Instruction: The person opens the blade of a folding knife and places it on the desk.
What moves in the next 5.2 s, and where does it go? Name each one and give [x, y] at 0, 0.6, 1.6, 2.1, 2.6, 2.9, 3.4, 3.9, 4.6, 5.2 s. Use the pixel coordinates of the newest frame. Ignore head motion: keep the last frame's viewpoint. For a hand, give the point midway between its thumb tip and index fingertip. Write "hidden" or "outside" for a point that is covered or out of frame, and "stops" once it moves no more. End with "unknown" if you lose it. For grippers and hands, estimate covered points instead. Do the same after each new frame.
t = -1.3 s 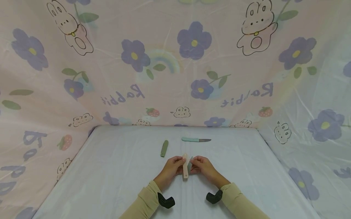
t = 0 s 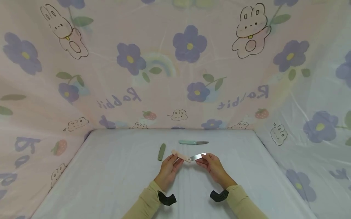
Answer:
pink folding knife: [188, 159] [192, 153] [195, 150] stops
left hand: [179, 155] [180, 152] [184, 149] [186, 148] [186, 149] [185, 149] stops
right hand: [204, 157] [207, 154] [211, 153] [212, 150] [211, 149] stops

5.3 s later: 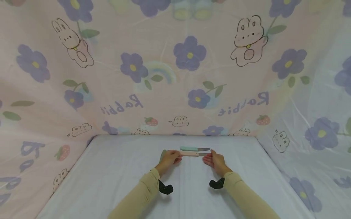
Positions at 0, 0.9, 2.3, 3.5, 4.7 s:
olive green folding knife: [162, 156] [162, 156] [171, 153] [181, 162] [187, 167]
left hand: [181, 154] [162, 154] [172, 154] [182, 161] [180, 162]
right hand: [211, 153] [179, 157] [174, 154] [185, 162] [200, 164]

